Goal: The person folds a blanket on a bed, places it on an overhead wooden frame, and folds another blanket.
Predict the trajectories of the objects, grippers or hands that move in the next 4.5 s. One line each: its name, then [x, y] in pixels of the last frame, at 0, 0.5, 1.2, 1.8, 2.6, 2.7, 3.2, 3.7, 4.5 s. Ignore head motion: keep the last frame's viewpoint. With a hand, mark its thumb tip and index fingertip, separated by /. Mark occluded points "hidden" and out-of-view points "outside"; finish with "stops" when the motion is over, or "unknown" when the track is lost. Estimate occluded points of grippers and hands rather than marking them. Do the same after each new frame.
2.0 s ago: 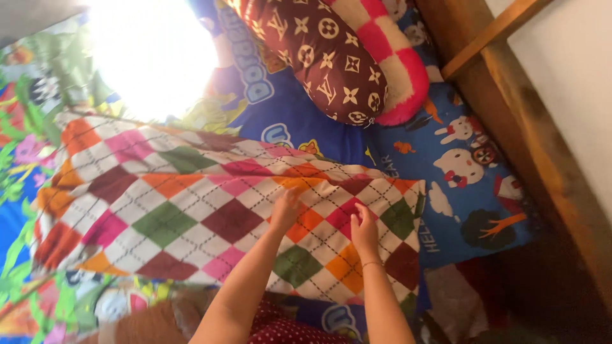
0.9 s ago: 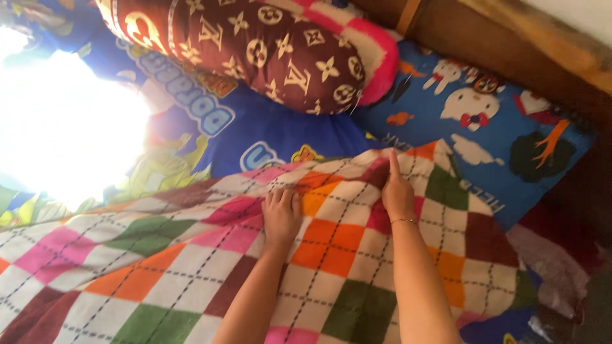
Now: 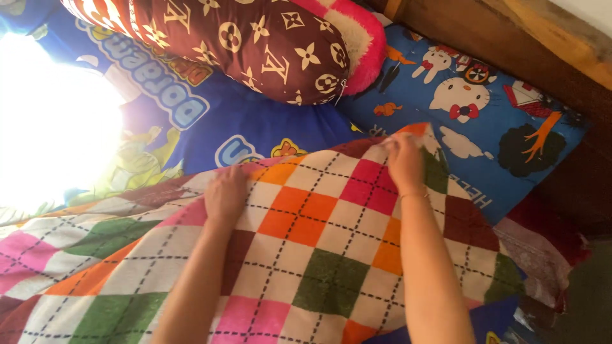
multicolored argyle blanket: [234, 256] [199, 253] [195, 258] [200, 252] [185, 269] [193, 270] [178, 275] [211, 259] [201, 234]
left hand: [246, 175]/[238, 175] [267, 206]/[268, 188] [126, 247]/[105, 226] [20, 304]/[9, 292] outside outside outside [53, 263]/[55, 240] [15, 223]/[7, 217]
right hand: [391, 145]/[392, 136] [287, 196]/[295, 170] [305, 193]/[318, 174] [168, 244]/[174, 215] [148, 258]/[149, 256] [148, 257]/[148, 256] [164, 225]/[165, 222] [206, 224]/[188, 200] [176, 196]/[176, 169]

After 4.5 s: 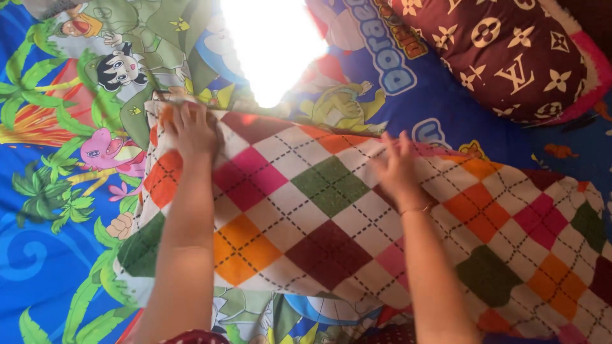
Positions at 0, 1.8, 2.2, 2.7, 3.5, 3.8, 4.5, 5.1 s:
left hand: [208, 113]/[201, 103] [127, 234]/[117, 233] [353, 236]/[358, 212] [410, 224]/[410, 195] [412, 231]/[413, 203] [411, 231]/[412, 204] [409, 233]/[405, 204] [404, 234]/[403, 205]
right hand: [371, 160]/[385, 133] [358, 243]/[370, 218] [368, 242]/[382, 216] [500, 238]/[522, 219] [447, 166]/[457, 145] [465, 141]/[474, 132] [392, 114]/[396, 118] [397, 146]/[408, 129]

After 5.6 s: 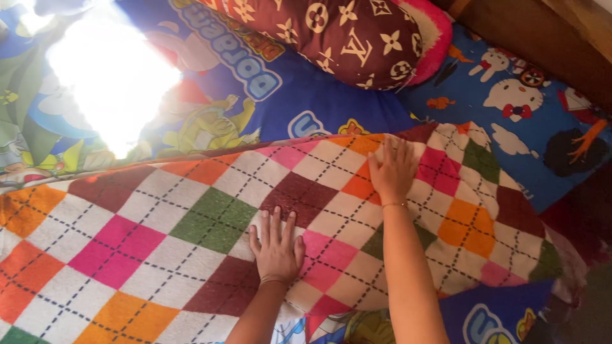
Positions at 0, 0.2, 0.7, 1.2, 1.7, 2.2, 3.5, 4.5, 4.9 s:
multicolored argyle blanket: [273, 225] [276, 219] [284, 222] [304, 232] [319, 233] [309, 241] [314, 237] [308, 229] [310, 227]
left hand: [299, 237]/[291, 212] [300, 237]/[292, 212] [312, 237]/[301, 212] [362, 164]/[352, 149] [359, 160]/[356, 161] [356, 158]/[350, 161] stops
right hand: [370, 155]/[389, 137] [385, 156]/[404, 141] [408, 176]/[427, 159] [438, 167]/[453, 149] [462, 133]/[460, 136] [500, 130]/[507, 124] [494, 160]/[494, 148] [547, 167]/[557, 164] [479, 157]/[481, 145]

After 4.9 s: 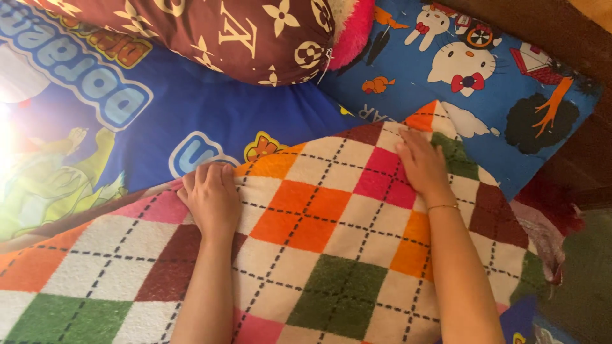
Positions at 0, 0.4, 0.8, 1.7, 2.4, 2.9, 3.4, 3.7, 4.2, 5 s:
multicolored argyle blanket: [172, 277] [159, 280] [160, 302] [153, 286] [168, 288] [159, 287] [151, 280] [151, 281] [137, 276] [139, 302]
left hand: [228, 167]/[225, 170] [230, 167]/[227, 168] [236, 179]/[236, 170] [349, 288]/[349, 249] [347, 284]/[348, 246] [342, 284]/[334, 245] [344, 289]/[339, 250] [345, 290]/[341, 243] [250, 291]/[232, 256] outside
right hand: [398, 147]/[401, 130] [346, 194]/[360, 169] [261, 269]/[261, 235] [463, 229]/[487, 218] [452, 211]/[463, 197] [317, 218]/[325, 185] [345, 220]/[366, 199] [344, 237]/[362, 211] [339, 249]/[354, 222] [128, 295]/[152, 256]

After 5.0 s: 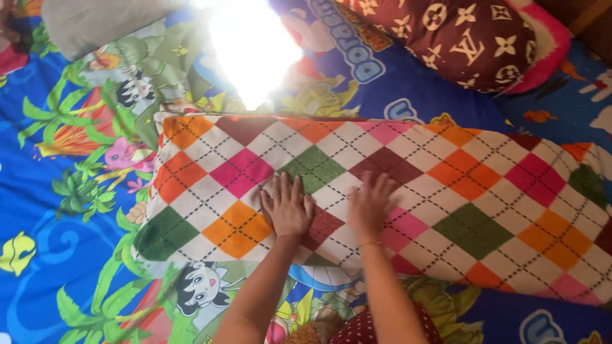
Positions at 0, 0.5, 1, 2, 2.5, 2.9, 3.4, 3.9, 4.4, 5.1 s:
multicolored argyle blanket: [363, 196] [357, 194] [357, 195] [354, 193] [355, 190] [365, 192] [372, 184] [390, 197] [407, 207] [410, 207]
left hand: [307, 196]/[297, 177] [264, 206]/[252, 187] [178, 213]/[156, 207] [311, 188]/[309, 165] [215, 186]/[202, 168] [238, 214]/[221, 194] [429, 228]/[426, 198] [513, 201]/[513, 175] [540, 164]/[534, 149] [539, 160]/[533, 152]
right hand: [354, 190]/[372, 174] [319, 206]/[326, 184] [321, 209]/[329, 187] [322, 210]/[329, 188] [324, 209]/[330, 187] [348, 205]/[357, 182] [468, 221]/[486, 201] [529, 185]/[546, 170] [586, 162]/[587, 165] [553, 178]/[563, 165]

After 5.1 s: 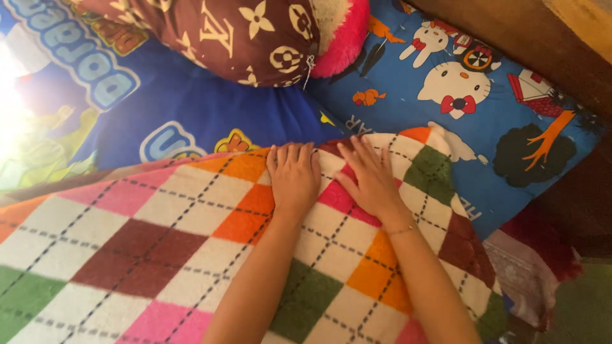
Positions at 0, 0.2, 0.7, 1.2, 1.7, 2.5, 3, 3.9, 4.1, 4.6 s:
multicolored argyle blanket: [134, 272] [129, 268] [99, 252] [79, 245] [93, 267] [113, 255] [94, 267] [264, 242] [266, 243] [267, 226]
left hand: [315, 154]/[310, 144] [312, 163]/[303, 136] [271, 237]/[260, 201] [88, 273]/[63, 237] outside outside outside outside/[286, 313] outside/[285, 304] [235, 260]/[239, 240]
right hand: [346, 170]/[353, 151] [374, 160]/[386, 143] [280, 239]/[296, 211] [261, 252]/[279, 224] [137, 274]/[162, 238] [68, 289]/[74, 252] [73, 294]/[80, 258] [361, 296]/[326, 251] [367, 301]/[331, 254] [366, 297]/[381, 298]

